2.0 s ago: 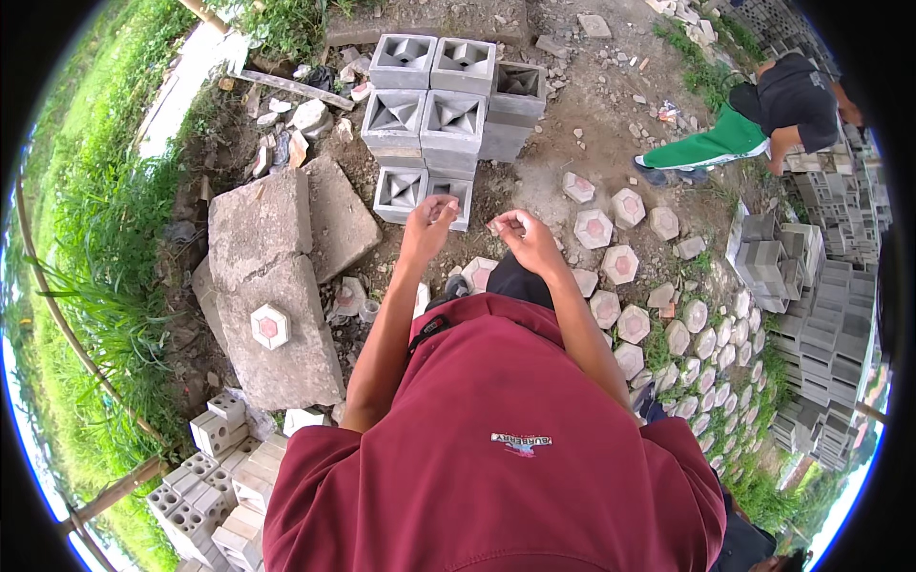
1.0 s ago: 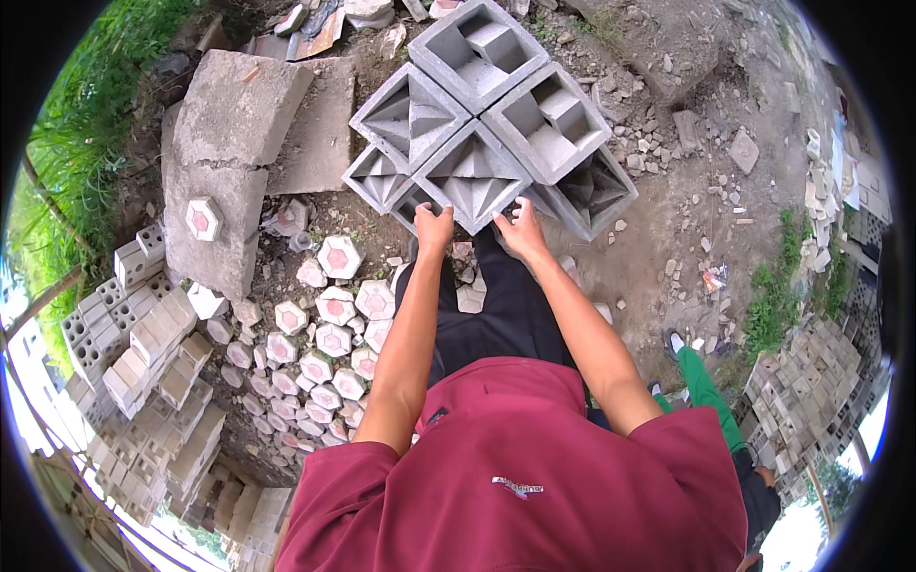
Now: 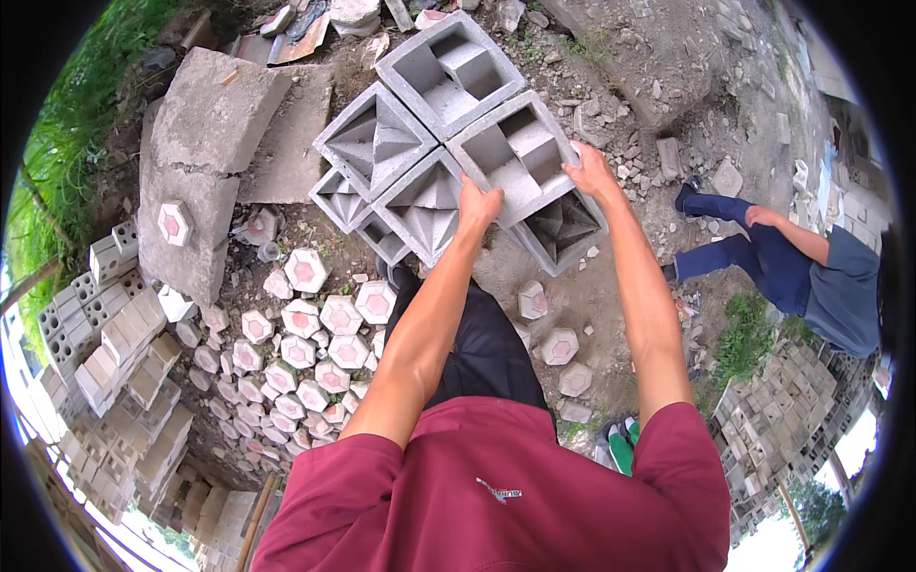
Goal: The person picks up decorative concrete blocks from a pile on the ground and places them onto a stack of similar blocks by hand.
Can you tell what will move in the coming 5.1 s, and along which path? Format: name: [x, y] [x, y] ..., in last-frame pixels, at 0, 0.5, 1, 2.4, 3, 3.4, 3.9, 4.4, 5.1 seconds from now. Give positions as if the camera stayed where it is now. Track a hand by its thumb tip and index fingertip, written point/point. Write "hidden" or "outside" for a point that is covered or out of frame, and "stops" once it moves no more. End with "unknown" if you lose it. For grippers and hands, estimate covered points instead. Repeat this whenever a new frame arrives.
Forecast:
concrete block with square openings: [515, 154] [457, 259] [331, 366] [245, 528] [252, 541] [298, 570] outside outside outside
left hand: [499, 189]/[465, 167] [430, 293]/[412, 264] [356, 394]/[337, 369] [266, 525]/[276, 532] [262, 533]/[280, 540] [308, 563]/[321, 565] outside outside outside
right hand: [563, 164]/[567, 144] [515, 273]/[505, 252] [390, 343]/[374, 294] [232, 513]/[228, 495] [234, 524]/[236, 518] [280, 557]/[284, 553] [300, 571]/[303, 569] outside outside

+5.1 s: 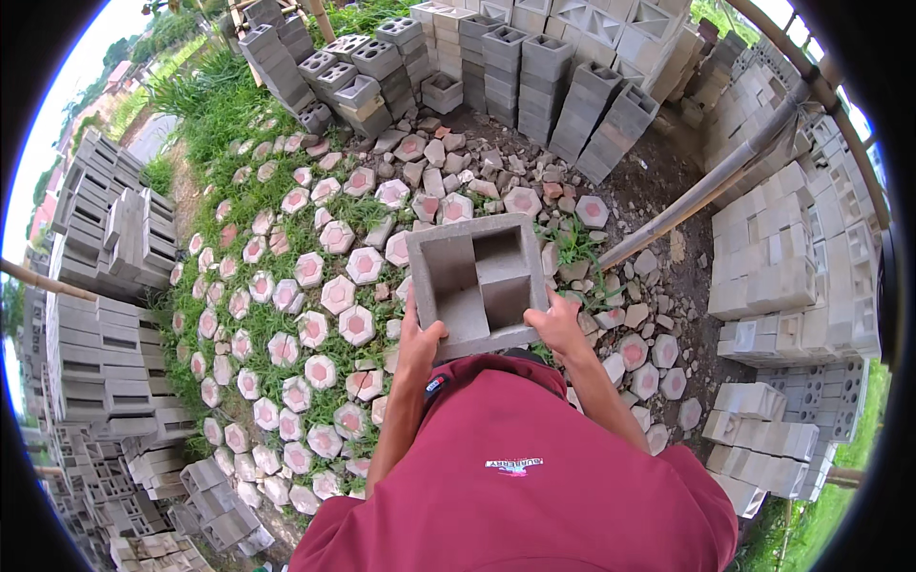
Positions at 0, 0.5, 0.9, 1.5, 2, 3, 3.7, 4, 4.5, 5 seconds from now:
concrete block with square openings: [478, 285] [457, 154] [472, 101] [485, 104] [478, 70] [566, 64] [568, 85] [565, 100] [547, 97] [505, 91]
left hand: [440, 327]/[419, 282] [422, 194]/[409, 166] [441, 134]/[432, 113] [451, 114]/[458, 109] [444, 76]/[451, 78] [540, 70]/[537, 70] [544, 90]/[540, 90] [540, 104]/[537, 104] [527, 101]/[524, 98] [487, 99]/[482, 98]
right hand: [529, 319]/[528, 282] [498, 191]/[497, 173] [507, 143]/[509, 133] [497, 147]/[506, 152] [484, 102]/[495, 111] [575, 95]/[580, 101] [575, 110]/[578, 119] [568, 123]/[572, 134] [553, 128]/[556, 134] [516, 118]/[515, 123]

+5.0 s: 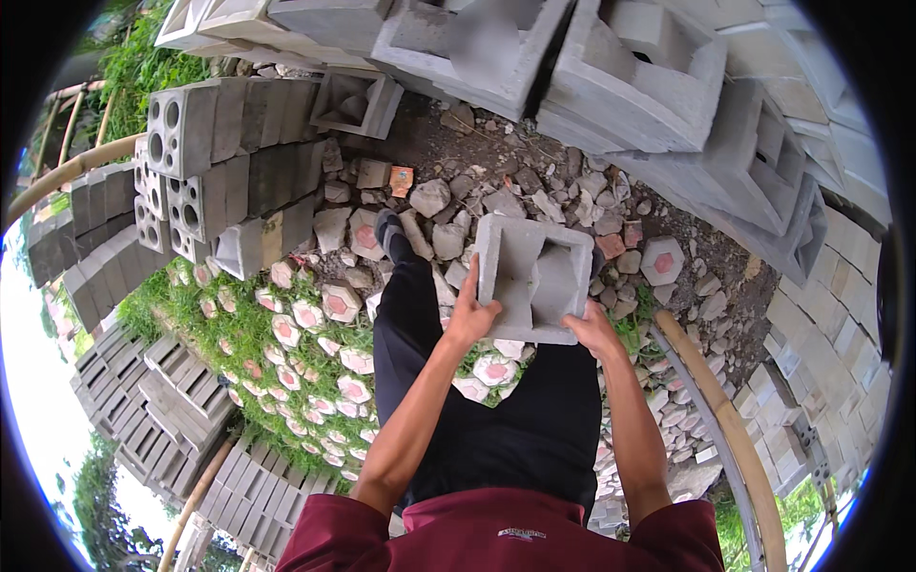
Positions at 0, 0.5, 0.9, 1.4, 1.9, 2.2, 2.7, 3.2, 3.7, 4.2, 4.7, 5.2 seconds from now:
concrete block with square openings: [532, 279] [421, 227] [403, 183] [357, 109] [347, 95] stops
left hand: [495, 307]/[475, 257] [383, 235]/[376, 198] [375, 198]/[376, 202] [338, 128]/[341, 131] [330, 111]/[333, 112] [332, 109]/[333, 110] [323, 118]/[328, 119] [275, 212]/[284, 195] [278, 262]/[287, 244] [390, 364]/[399, 347] [483, 511]/[494, 500] [505, 556]/[515, 550]
right hand: [562, 321]/[559, 305] [448, 281]/[455, 263] [424, 226]/[435, 216] [378, 138]/[387, 133] [360, 118]/[370, 114] [361, 116]/[369, 114] [356, 113]/[376, 106] [364, 225]/[376, 217] [381, 282]/[399, 270] [437, 384]/[450, 373] [481, 521]/[491, 515] [476, 563]/[481, 559]

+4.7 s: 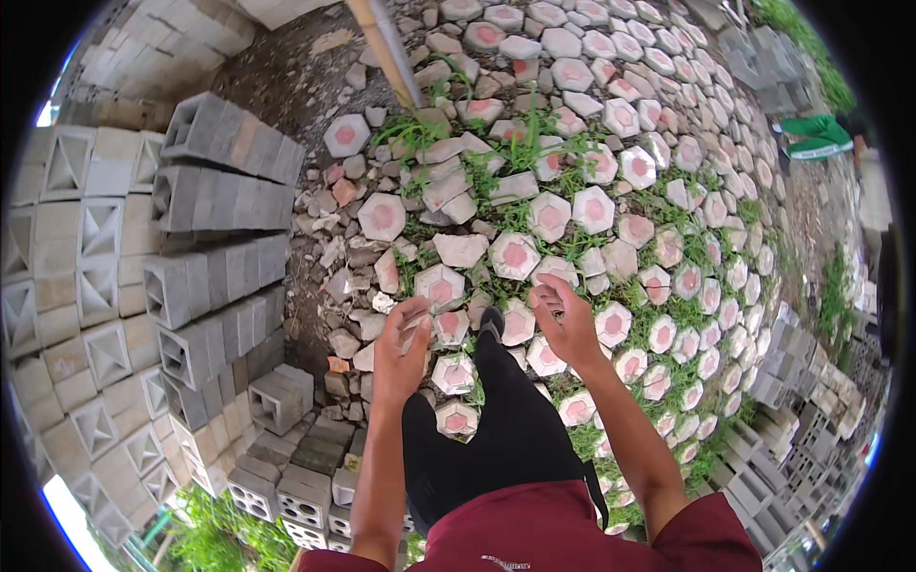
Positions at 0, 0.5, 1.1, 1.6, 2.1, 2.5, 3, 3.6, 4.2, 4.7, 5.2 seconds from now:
left hand: [428, 321]/[425, 303] [590, 246]/[587, 221] [684, 86]/[678, 82] [729, 47]/[725, 46] [765, 24]/[762, 24] [763, 12]/[762, 14] unknown
right hand: [537, 301]/[543, 278] [683, 293]/[686, 276] [754, 160]/[751, 158] [767, 101]/[764, 102] [794, 66]/[791, 69] [786, 45]/[784, 49] [789, 31]/[788, 36] unknown

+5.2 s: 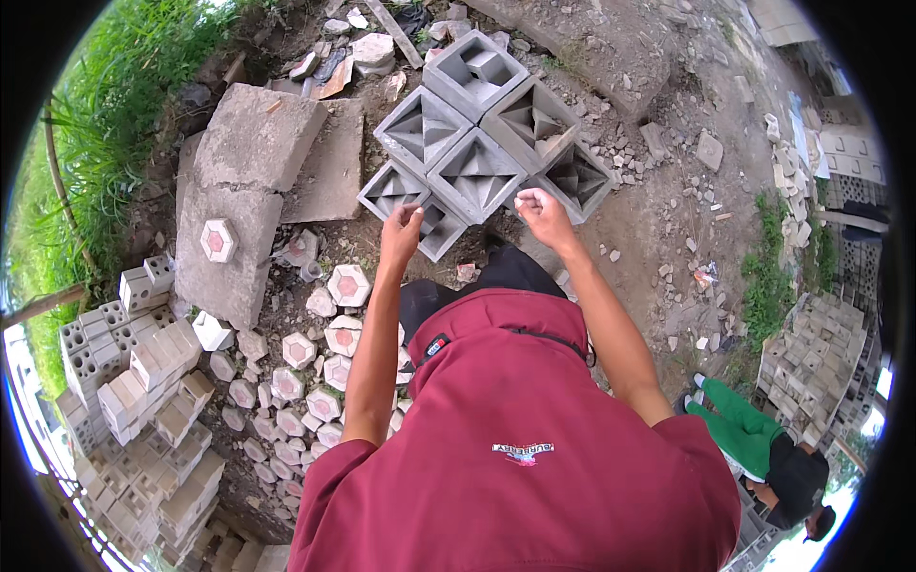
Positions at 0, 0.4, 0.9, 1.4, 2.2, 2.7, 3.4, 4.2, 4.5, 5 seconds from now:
concrete block with diamond pattern: [477, 174] [477, 174] [478, 192] [445, 245] [308, 472] [333, 539] outside outside outside outside
left hand: [424, 209]/[422, 206] [460, 197]/[439, 210] [464, 216]/[447, 213] [445, 279]/[431, 274] [336, 477]/[328, 480] [354, 533]/[361, 534] outside outside outside outside
right hand: [518, 203]/[522, 197] [501, 187]/[523, 196] [503, 209]/[509, 206] [478, 240]/[483, 236] [321, 453]/[305, 428] [326, 521]/[313, 511] outside/[341, 568] outside outside outside

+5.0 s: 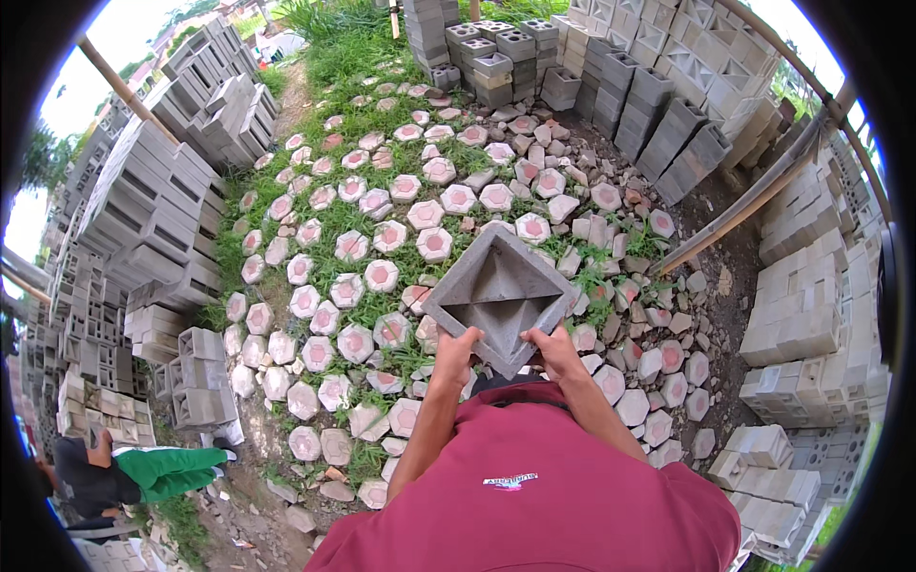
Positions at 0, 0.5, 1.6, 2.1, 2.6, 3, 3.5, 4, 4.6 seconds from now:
concrete block with diamond pattern: [499, 300] [488, 204] [506, 80] [526, 46] [521, 63] [517, 61] [538, 54] [554, 67] [568, 70]
left hand: [478, 329]/[470, 316] [468, 227]/[463, 220] [486, 78]/[488, 86] [504, 47]/[506, 51] [503, 60]/[505, 66] [501, 55]/[503, 63] [523, 49]/[525, 55] [543, 61]/[543, 66] [556, 68]/[556, 72]
right hand: [526, 330]/[534, 314] [511, 230]/[525, 215] [516, 93]/[532, 94] [525, 49]/[547, 57] [523, 61]/[536, 70] [519, 57]/[534, 67] [541, 53]/[545, 62] [558, 68]/[559, 76] [571, 73]/[572, 81]

